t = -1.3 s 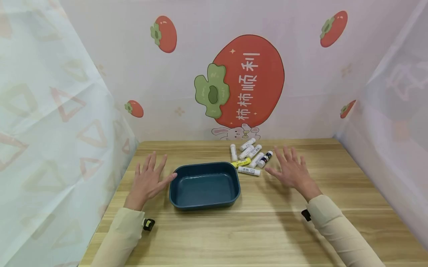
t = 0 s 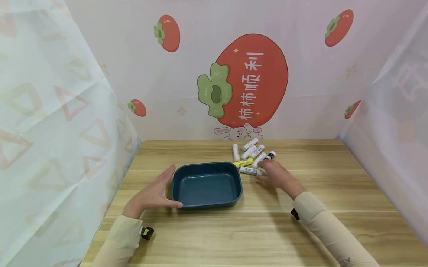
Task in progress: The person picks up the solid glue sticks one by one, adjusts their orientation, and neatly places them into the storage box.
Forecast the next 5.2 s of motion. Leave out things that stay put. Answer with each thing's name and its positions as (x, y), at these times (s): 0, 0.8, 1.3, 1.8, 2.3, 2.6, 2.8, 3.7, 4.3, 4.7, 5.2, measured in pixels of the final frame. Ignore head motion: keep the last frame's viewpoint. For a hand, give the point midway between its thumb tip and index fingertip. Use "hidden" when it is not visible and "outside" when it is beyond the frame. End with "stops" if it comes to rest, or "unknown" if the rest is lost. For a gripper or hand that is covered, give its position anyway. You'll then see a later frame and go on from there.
white glue stick with printed label: (251, 171) (250, 171) (250, 171) (249, 173) (250, 165) (248, 159) (247, 156) (229, 151) (212, 164) (202, 174) (191, 181)
right hand: (254, 172) (252, 174) (252, 176) (251, 178) (252, 171) (250, 164) (247, 162) (229, 157) (210, 170) (201, 180) (189, 189)

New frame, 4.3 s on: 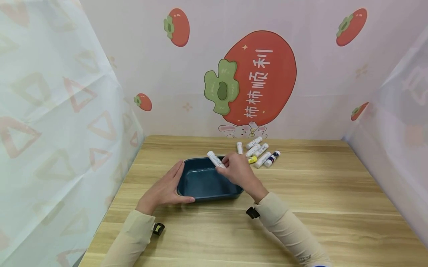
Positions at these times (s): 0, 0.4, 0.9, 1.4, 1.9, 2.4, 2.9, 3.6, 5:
white glue stick with printed label: (217, 161) (207, 171) (196, 178) (190, 182) stops
right hand: (215, 167) (205, 177) (194, 186) (187, 190) (182, 189) (183, 190) (190, 185) (227, 157) (241, 160)

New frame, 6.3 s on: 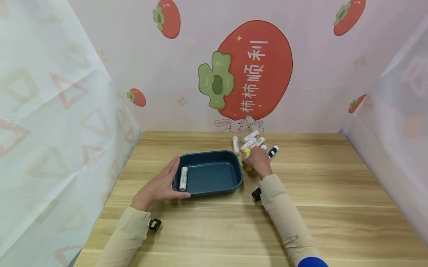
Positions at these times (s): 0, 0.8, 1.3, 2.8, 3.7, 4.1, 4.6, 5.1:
yellow glue stick: (247, 159) (245, 148) (233, 142) (199, 171) (192, 178) stops
right hand: (244, 161) (243, 156) (232, 152) (196, 175) (188, 179) stops

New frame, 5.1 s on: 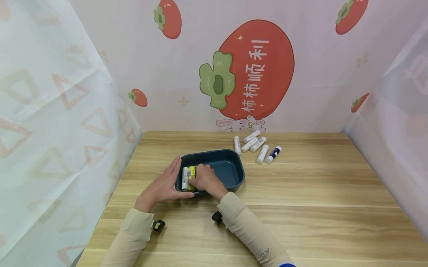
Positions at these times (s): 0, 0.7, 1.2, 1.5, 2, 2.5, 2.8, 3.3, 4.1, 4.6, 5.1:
right hand: (188, 179) (203, 166) (226, 150) (234, 148) (237, 154) stops

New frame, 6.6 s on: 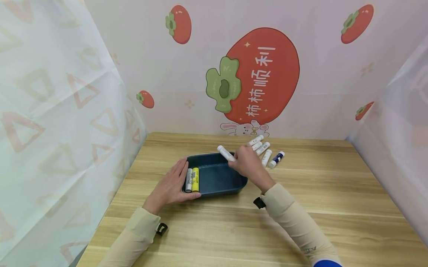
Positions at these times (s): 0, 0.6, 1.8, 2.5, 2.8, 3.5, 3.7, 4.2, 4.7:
white glue stick: (226, 154) (216, 164) (204, 177) stops
right hand: (229, 164) (218, 173) (202, 186) (197, 187) (197, 187) (214, 174) (221, 166) (245, 155) (267, 155)

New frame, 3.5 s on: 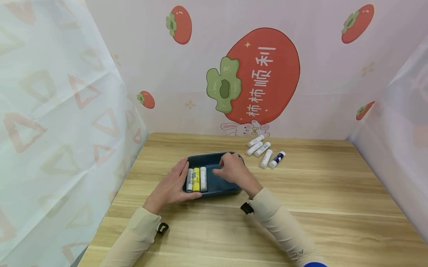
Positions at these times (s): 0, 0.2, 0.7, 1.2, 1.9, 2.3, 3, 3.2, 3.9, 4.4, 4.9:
navy and white glue stick: (278, 159) (278, 159) (278, 159) (278, 159) (278, 158) (279, 159) (281, 158) (281, 156) (274, 147) (260, 146) (244, 148)
right hand: (214, 174) (221, 166) (245, 155) (268, 155) (275, 160) (274, 161) (279, 166) (278, 164) (272, 152) (258, 150) (241, 152)

